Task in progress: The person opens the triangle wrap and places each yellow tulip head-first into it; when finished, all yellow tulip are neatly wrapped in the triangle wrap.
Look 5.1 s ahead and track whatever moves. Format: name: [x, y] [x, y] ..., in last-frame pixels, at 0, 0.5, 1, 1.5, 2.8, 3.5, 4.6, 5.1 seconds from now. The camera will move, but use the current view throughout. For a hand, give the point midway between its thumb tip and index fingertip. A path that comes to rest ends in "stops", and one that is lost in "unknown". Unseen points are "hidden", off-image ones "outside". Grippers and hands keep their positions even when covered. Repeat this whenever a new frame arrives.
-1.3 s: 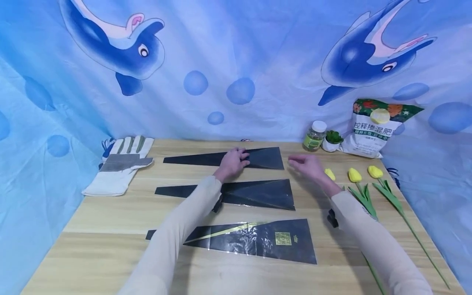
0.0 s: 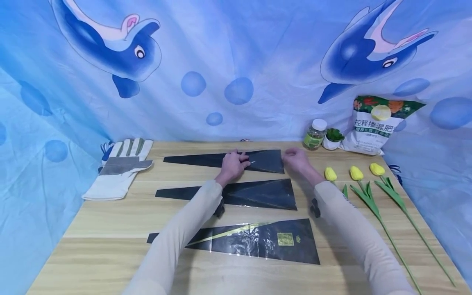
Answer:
right hand: [282, 155] [282, 155] [278, 155] [277, 155] [278, 155] [274, 145] stops

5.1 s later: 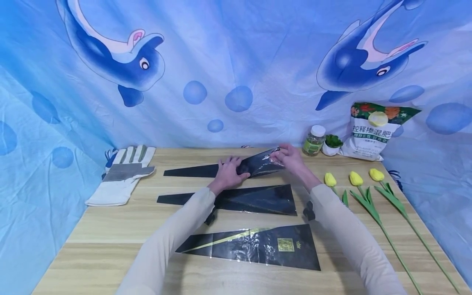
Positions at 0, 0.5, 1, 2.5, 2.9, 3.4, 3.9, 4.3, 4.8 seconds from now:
yellow tulip with green stem: [346, 205] [346, 205] [346, 205] [349, 221] [349, 222] [349, 215] [348, 196] [350, 172] [349, 155]
right hand: [275, 149] [271, 153] [274, 151] [344, 218] [344, 219] [340, 204] [344, 186] [352, 163] [356, 147]

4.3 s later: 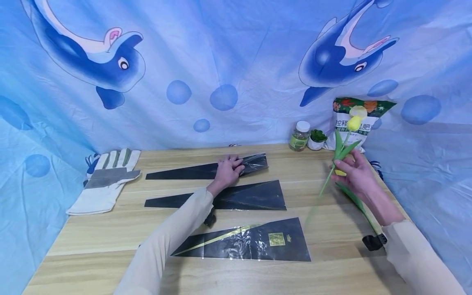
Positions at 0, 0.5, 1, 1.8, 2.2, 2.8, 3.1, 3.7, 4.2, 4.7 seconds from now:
yellow tulip with green stem: [334, 166] [332, 149] [329, 145] [309, 147] [303, 149] [295, 153] [290, 154] [278, 157] [270, 158] [267, 160]
right hand: [336, 156] [339, 141] [335, 138] [313, 142] [312, 143] [309, 147] [304, 148] [292, 153] [284, 155] [281, 157]

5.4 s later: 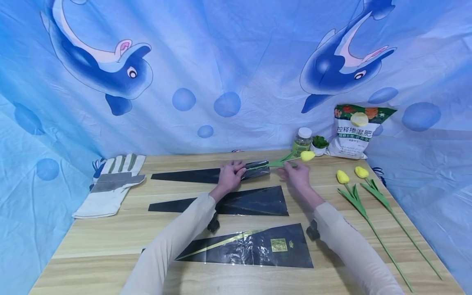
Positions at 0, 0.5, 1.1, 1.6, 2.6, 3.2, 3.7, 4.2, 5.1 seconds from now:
yellow tulip with green stem: [268, 166] [263, 167] [263, 167] [256, 167] [253, 168] [247, 169] [242, 170] [239, 171] [230, 172]
right hand: [281, 162] [277, 165] [283, 164] [276, 164] [287, 158] [284, 160] [279, 161] [276, 164] [270, 165]

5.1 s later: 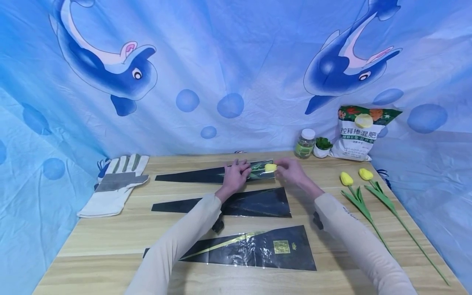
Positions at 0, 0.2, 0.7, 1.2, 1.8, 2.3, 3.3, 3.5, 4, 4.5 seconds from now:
yellow tulip with green stem: [233, 173] [231, 173] [226, 173] [223, 173] stops
left hand: [247, 167] [247, 167] [248, 166] [249, 165] [249, 164] [251, 164] [249, 170] [250, 182] [255, 193] [257, 201]
right hand: [273, 166] [272, 167] [269, 164] [266, 163] [266, 162] [267, 161] [281, 166] [286, 172] [289, 180] [290, 184]

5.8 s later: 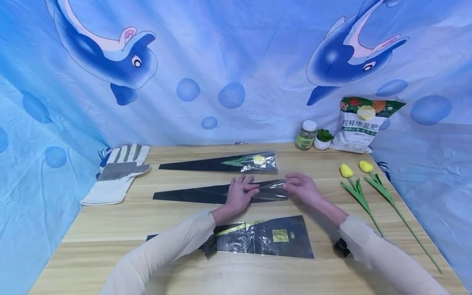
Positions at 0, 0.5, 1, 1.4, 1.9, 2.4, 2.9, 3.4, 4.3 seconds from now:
right hand: [282, 181] [282, 181] [283, 181] [285, 174] [277, 174] [279, 173] [279, 173] [311, 172] unknown

